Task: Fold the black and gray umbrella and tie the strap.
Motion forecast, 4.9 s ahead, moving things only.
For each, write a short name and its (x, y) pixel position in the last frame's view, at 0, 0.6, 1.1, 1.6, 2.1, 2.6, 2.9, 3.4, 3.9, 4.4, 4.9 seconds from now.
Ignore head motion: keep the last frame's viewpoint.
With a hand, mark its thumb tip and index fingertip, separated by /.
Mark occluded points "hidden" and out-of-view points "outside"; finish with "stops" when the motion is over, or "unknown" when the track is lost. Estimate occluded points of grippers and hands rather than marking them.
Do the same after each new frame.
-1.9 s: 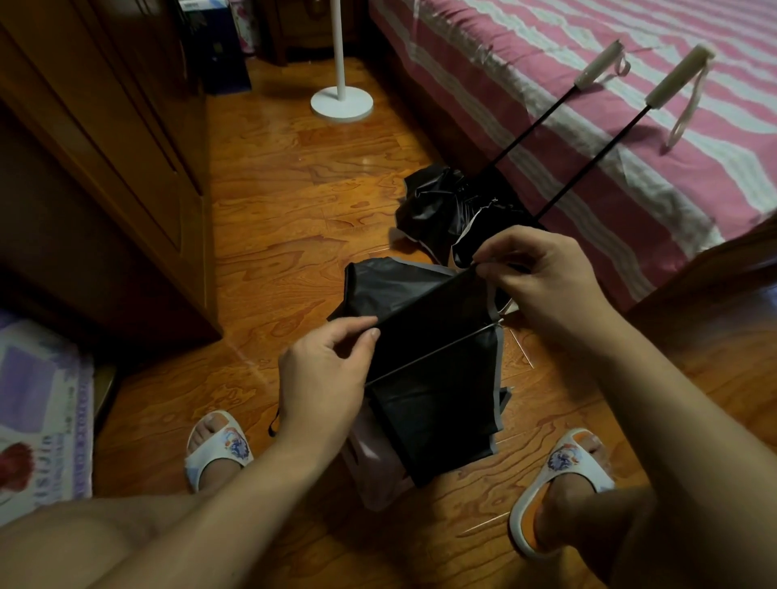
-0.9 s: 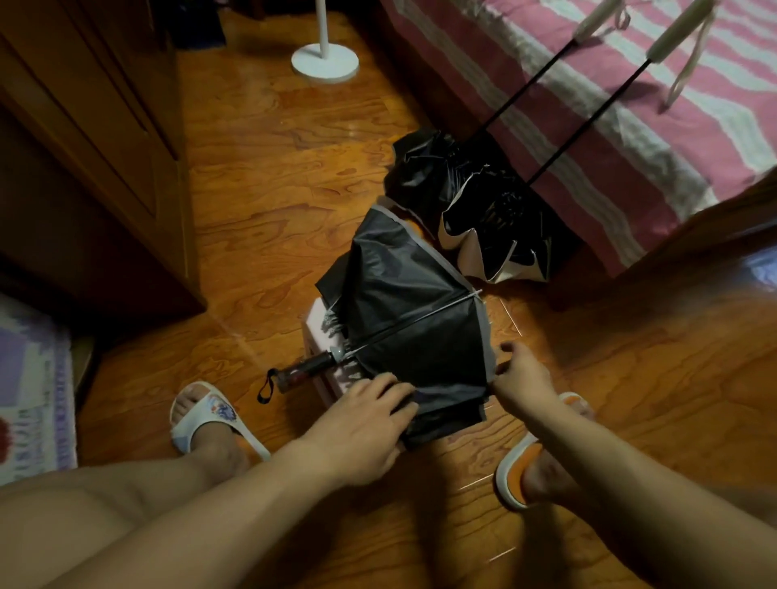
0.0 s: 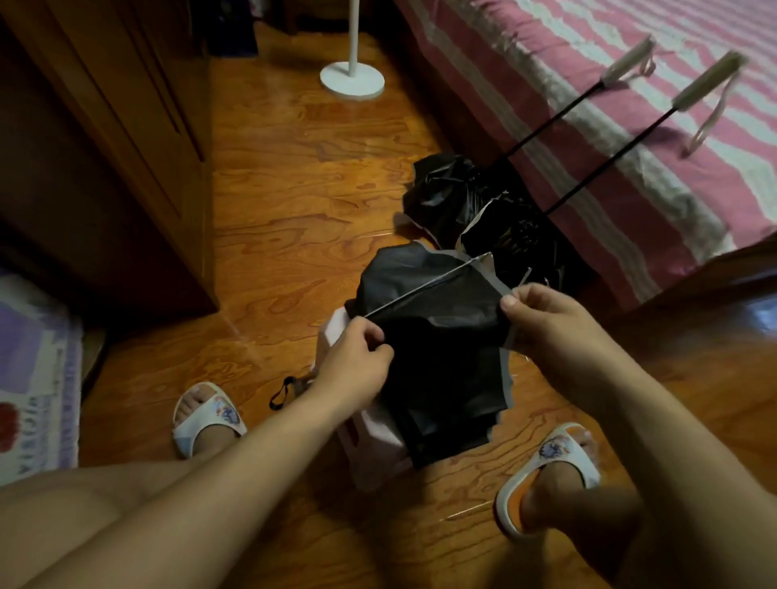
left hand: (388, 343)/(385, 337) (398, 324)/(391, 308) (390, 336)/(395, 309) (394, 328)/(382, 312) (403, 326)/(402, 307) (402, 334)/(399, 293) (408, 333)/(400, 283) (406, 313)/(402, 279) (401, 320)/(402, 296) (402, 364)/(403, 357) (418, 447)/(422, 427)
right hand: (503, 303)/(496, 312) (516, 272)/(497, 261) (519, 264)/(500, 261) (513, 257)/(495, 254) (498, 271)/(490, 248) (510, 265)/(501, 246) (509, 264)/(501, 246) (510, 256)/(501, 240) (509, 267)/(505, 242) (526, 311)/(521, 305) (503, 419)/(493, 415)

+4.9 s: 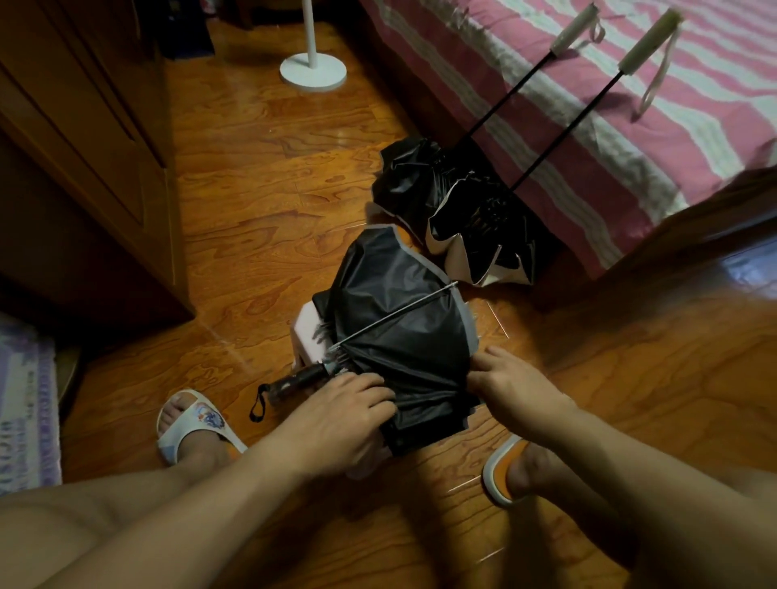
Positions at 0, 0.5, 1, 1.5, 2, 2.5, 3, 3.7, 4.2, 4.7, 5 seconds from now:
black and gray folding umbrella: (393, 341) (385, 339) (378, 337) (398, 339) (398, 340) (395, 341) (396, 339) (396, 340) (392, 346) (396, 353) (388, 351)
left hand: (385, 429)/(393, 409) (374, 450)/(401, 417) (325, 326)/(334, 325) (350, 306)/(342, 268) (349, 303)/(333, 257) (339, 304)/(336, 271) (350, 301)/(353, 272) (352, 313)/(352, 305) (384, 396)/(383, 393) (393, 445)/(412, 406) (387, 446)/(406, 412)
right hand: (473, 394)/(464, 390) (386, 233)/(399, 229) (427, 273)/(428, 296) (451, 257)/(445, 276) (453, 251)/(446, 272) (450, 239)/(443, 256) (452, 235)/(444, 254) (451, 267)/(439, 250) (488, 364)/(480, 359) (462, 388)/(457, 383) (422, 258)/(425, 264)

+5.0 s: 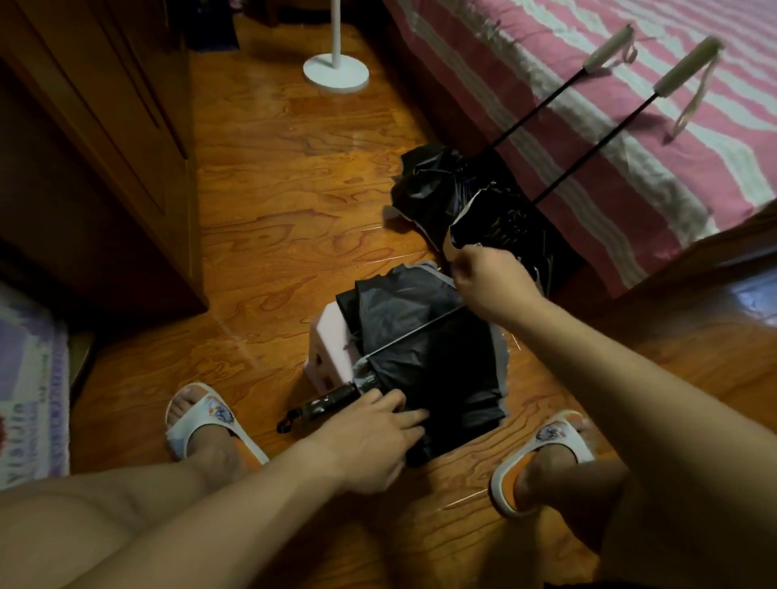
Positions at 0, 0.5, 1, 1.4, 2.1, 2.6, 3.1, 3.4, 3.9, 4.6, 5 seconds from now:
left hand: (411, 455)/(428, 421) (412, 456)/(432, 422) (388, 342)/(391, 339) (398, 312)/(398, 309) (423, 407)/(421, 401) (424, 417)/(424, 415) (389, 412)/(405, 396) (349, 407)/(338, 375) (340, 390)/(341, 382) (347, 353)/(351, 340) (375, 342)/(360, 351)
right hand: (455, 267)/(456, 273) (425, 252)/(423, 255) (482, 302)/(477, 263) (485, 292)/(466, 288) (499, 397)/(489, 388) (455, 373)/(446, 322) (534, 500)/(501, 471) (462, 398)/(473, 404) (475, 385)/(471, 403) (465, 314)/(466, 312) (440, 303)/(450, 312)

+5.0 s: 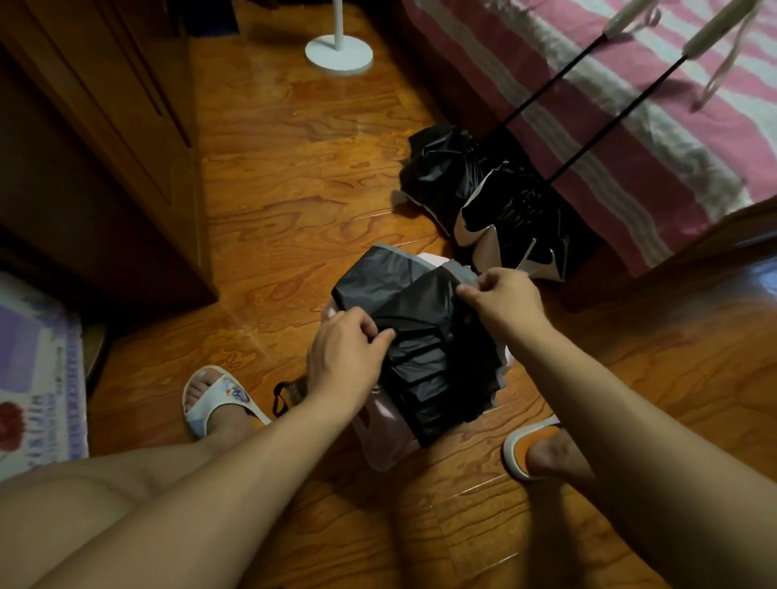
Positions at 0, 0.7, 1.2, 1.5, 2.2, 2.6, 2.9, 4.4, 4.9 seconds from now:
left hand: (389, 327)/(375, 336) (377, 313)/(373, 316) (376, 329)/(377, 331) (369, 325)/(370, 327) (391, 325)/(374, 298) (393, 326)/(378, 295) (395, 332)/(383, 299) (394, 346)/(389, 319) (391, 357)/(392, 353)
right hand: (456, 285)/(466, 294) (457, 261)/(460, 278) (469, 272)/(465, 282) (465, 268)/(462, 279) (472, 272)/(467, 285) (472, 273)/(468, 283) (472, 272)/(468, 283) (478, 279)/(473, 288) (470, 296)/(476, 304)

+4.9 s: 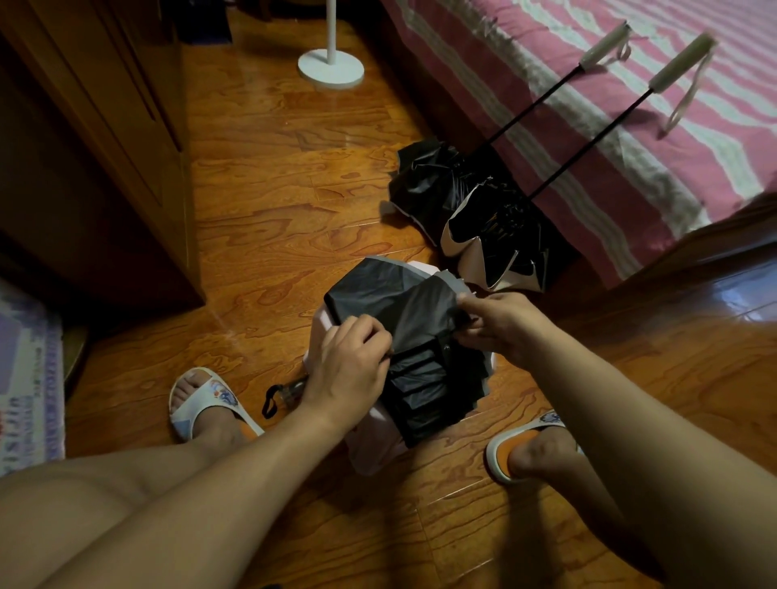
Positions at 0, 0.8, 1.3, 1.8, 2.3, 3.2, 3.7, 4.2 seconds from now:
black and gray folding umbrella: (404, 347) (402, 349) (403, 347) (396, 373) (386, 349) (395, 370) (389, 352) (399, 357)
left hand: (382, 358)/(384, 354) (373, 412)/(395, 364) (329, 397)/(317, 370) (328, 413)/(326, 431) (332, 384)/(322, 384) (360, 425)/(364, 435) (345, 412)/(345, 354) (354, 413)/(348, 399)
right hand: (458, 302)/(463, 309) (445, 362)/(442, 374) (445, 368)/(443, 379) (424, 344)/(424, 362) (427, 353)/(428, 369) (415, 348)/(414, 364) (411, 349)/(404, 358) (425, 356)/(419, 368)

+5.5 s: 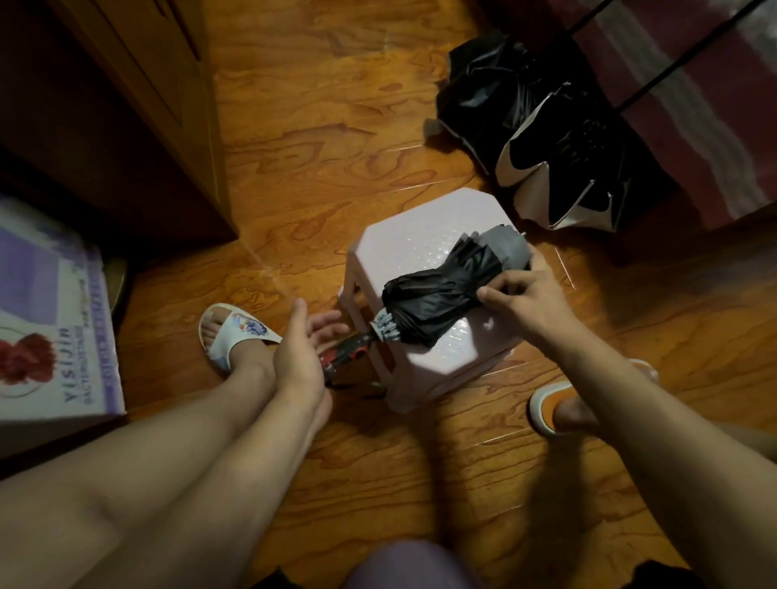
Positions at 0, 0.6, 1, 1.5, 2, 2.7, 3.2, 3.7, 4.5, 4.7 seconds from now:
black and gray folding umbrella: (437, 298) (438, 282) (441, 281) (451, 332) (450, 327) (449, 321) (435, 294) (449, 282) (440, 284) (441, 283)
left hand: (300, 300)/(342, 315) (338, 265)/(355, 296) (391, 327)/(394, 274) (422, 383)/(432, 379) (426, 380)/(436, 376) (421, 371)/(426, 364) (375, 277)/(376, 273) (417, 276)/(421, 263) (399, 291)/(436, 277) (408, 293)/(437, 273)
right hand: (477, 291)/(484, 301) (479, 282)/(484, 294) (483, 270)/(480, 285) (469, 300)/(467, 304) (478, 296)/(482, 302) (479, 294)/(498, 310) (485, 306)/(470, 260) (526, 278)/(516, 259) (514, 290)/(509, 268) (515, 301)/(494, 275)

